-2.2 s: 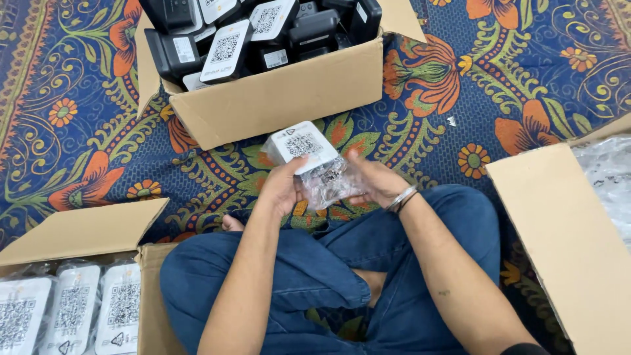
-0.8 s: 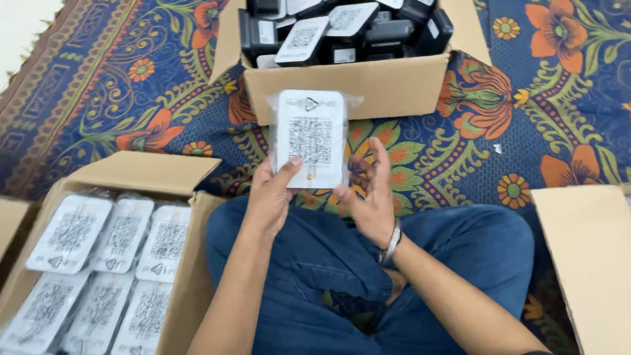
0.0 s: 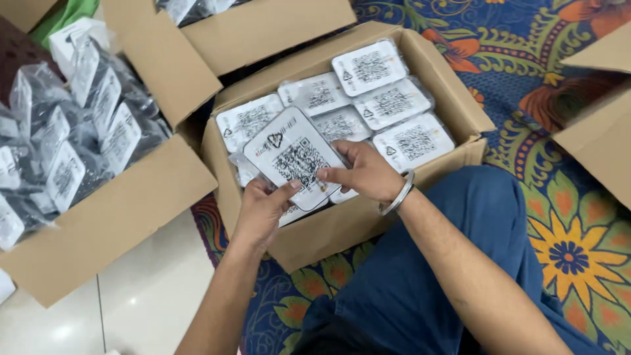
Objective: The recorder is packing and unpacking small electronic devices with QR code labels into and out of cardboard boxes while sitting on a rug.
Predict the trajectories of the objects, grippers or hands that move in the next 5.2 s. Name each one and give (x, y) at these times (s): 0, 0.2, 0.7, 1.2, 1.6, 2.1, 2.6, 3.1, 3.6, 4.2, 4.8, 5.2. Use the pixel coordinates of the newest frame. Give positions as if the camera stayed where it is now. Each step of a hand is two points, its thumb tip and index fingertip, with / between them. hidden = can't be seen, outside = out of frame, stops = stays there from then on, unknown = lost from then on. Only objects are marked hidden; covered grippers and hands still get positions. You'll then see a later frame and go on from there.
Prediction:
QR code device in a clear bag: (294, 160) (278, 183) (294, 186) (286, 197) (282, 182) (282, 182) (282, 182) (282, 182) (282, 182) (282, 182) (282, 182) hidden
clear plastic bag: hidden hidden hidden hidden hidden hidden hidden outside outside outside (625, 243) outside
left hand: (295, 183)/(295, 169) (279, 203)/(275, 186) (279, 188)/(286, 172) (265, 191)/(267, 177) (333, 124)/(344, 114) outside outside outside outside outside outside/(620, 219) (603, 203)/(613, 202)
right hand: (320, 169)/(319, 161) (302, 191)/(301, 184) (310, 167)/(333, 142) (297, 187)/(318, 184) (349, 154)/(357, 162) outside outside outside outside outside outside outside

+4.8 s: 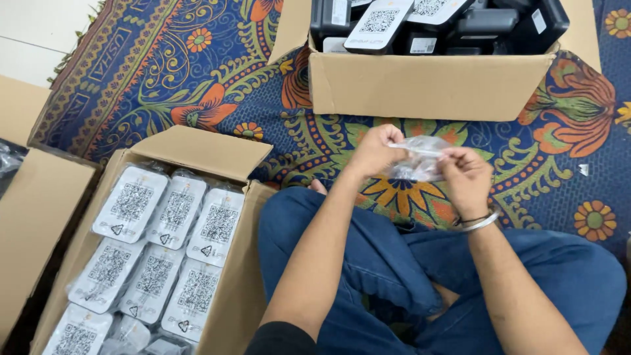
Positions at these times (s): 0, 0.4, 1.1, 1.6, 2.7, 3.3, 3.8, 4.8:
black device with white QR code face: (379, 24) (379, 24) (379, 24) (379, 24) (379, 24) (370, 33) (386, 24) (429, 160)
clear plastic bag: (419, 160) (421, 154) (423, 153) (457, 156) (398, 163) (299, 134) (358, 138) (410, 135)
left hand: (412, 153)/(400, 149) (380, 151)/(383, 146) (394, 154)/(397, 144) (418, 173)/(413, 159) (366, 153)/(364, 140) (337, 118)/(338, 112) (352, 112)/(354, 108) (427, 174)/(428, 166)
right hand: (438, 158)/(438, 156) (458, 145)/(467, 144) (452, 155)/(450, 150) (433, 176)/(444, 170) (422, 167)/(429, 158) (365, 34)/outside (385, 15)/(415, 4) (441, 182)/(431, 177)

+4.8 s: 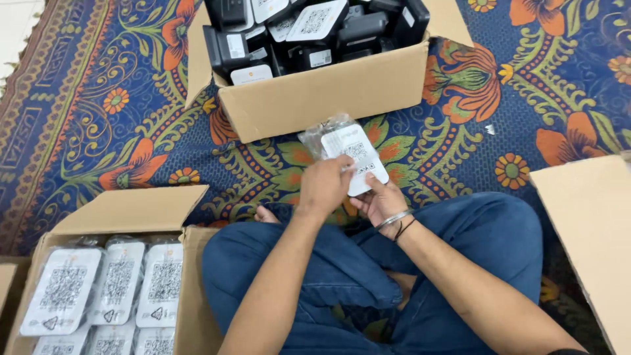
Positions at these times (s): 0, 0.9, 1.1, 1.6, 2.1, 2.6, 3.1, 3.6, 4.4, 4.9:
black device with white QR code face: (353, 158) (347, 145) (348, 155) (309, 139) (357, 163) (355, 163) (271, 176) outside outside outside
clear plastic bag: (327, 140) (350, 152) (353, 162) (323, 154) (357, 178) (353, 165) (264, 173) outside outside outside
left hand: (351, 171)/(351, 163) (353, 155)/(358, 162) (358, 168)/(359, 164) (305, 146)/(313, 142) (350, 193)/(352, 181) (333, 167)/(315, 167) (277, 178)/(279, 165) outside outside (201, 272)/(196, 257)
right hand: (369, 174)/(361, 172) (376, 164)/(379, 156) (380, 154)/(407, 131) (376, 184)/(377, 181) (371, 190)/(371, 191) (379, 173)/(370, 155) (302, 221)/(289, 196) outside outside (201, 237)/(210, 228)

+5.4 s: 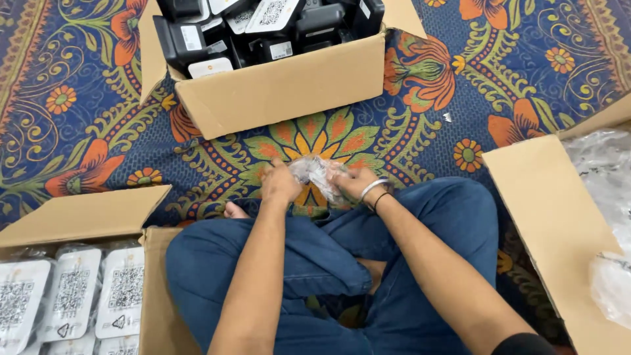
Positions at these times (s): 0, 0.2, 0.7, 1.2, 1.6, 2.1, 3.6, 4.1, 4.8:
black device with white QR code face: (272, 14) (272, 14) (272, 14) (272, 14) (272, 14) (281, 25) (339, 159) (312, 186) (330, 143)
clear plastic bag: (317, 176) (321, 167) (322, 135) (345, 118) (288, 120) (288, 125) (287, 182) (257, 157) (320, 135)
left hand: (299, 182)/(278, 161) (290, 173)/(288, 169) (275, 137)/(276, 136) (337, 159)/(328, 140) (256, 111)/(264, 130) (283, 111)/(267, 116) (292, 152)/(289, 147) (289, 137)/(293, 143) (352, 173)/(348, 170)
right hand: (333, 178)/(343, 184) (344, 157)/(341, 156) (375, 138)/(369, 124) (332, 184)/(323, 152) (336, 155)/(323, 141) (274, 3)/outside (362, 155)/(348, 154) (331, 178)/(328, 171) (349, 164)/(341, 158)

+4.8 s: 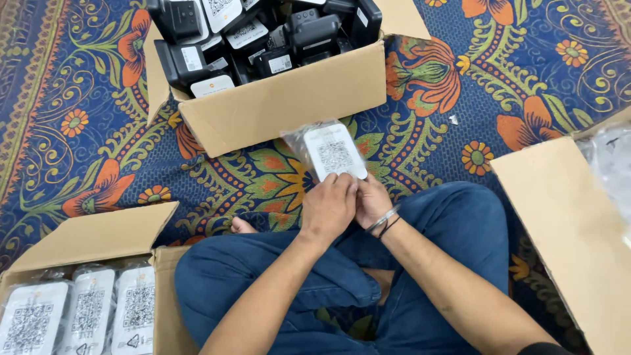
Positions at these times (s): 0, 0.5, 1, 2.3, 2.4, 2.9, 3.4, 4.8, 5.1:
black device with white QR code face: (333, 153) (334, 175) (321, 197) (330, 182) (318, 189) (108, 280) outside outside outside
clear plastic bag: (320, 148) (334, 177) (333, 198) (323, 178) (315, 184) (93, 286) outside outside outside
left hand: (353, 186)/(349, 183) (353, 180)/(354, 181) (297, 197)/(298, 190) (322, 215)/(324, 190) (291, 199)/(315, 188) (155, 292)/(156, 271) outside outside outside
right hand: (352, 175)/(344, 169) (349, 174)/(349, 174) (377, 181)/(374, 177) (345, 193)/(338, 173) (344, 197)/(331, 174) (181, 254)/(173, 232) outside outside outside

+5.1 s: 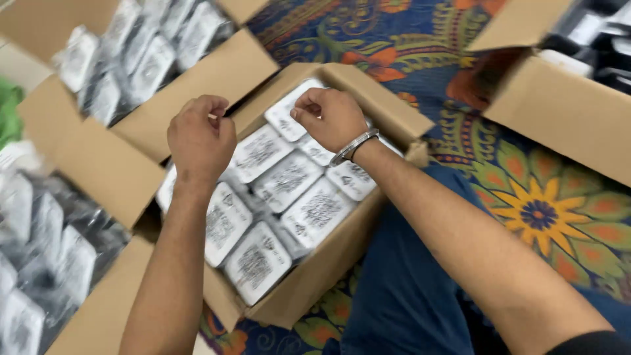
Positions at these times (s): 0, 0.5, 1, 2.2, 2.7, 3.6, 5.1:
clear plastic bag: hidden hidden outside outside outside outside (609, 174)
left hand: (221, 120)/(222, 108) outside outside outside outside (590, 201)/(587, 190) outside/(625, 140)
right hand: (293, 113)/(299, 112) outside outside outside outside outside outside

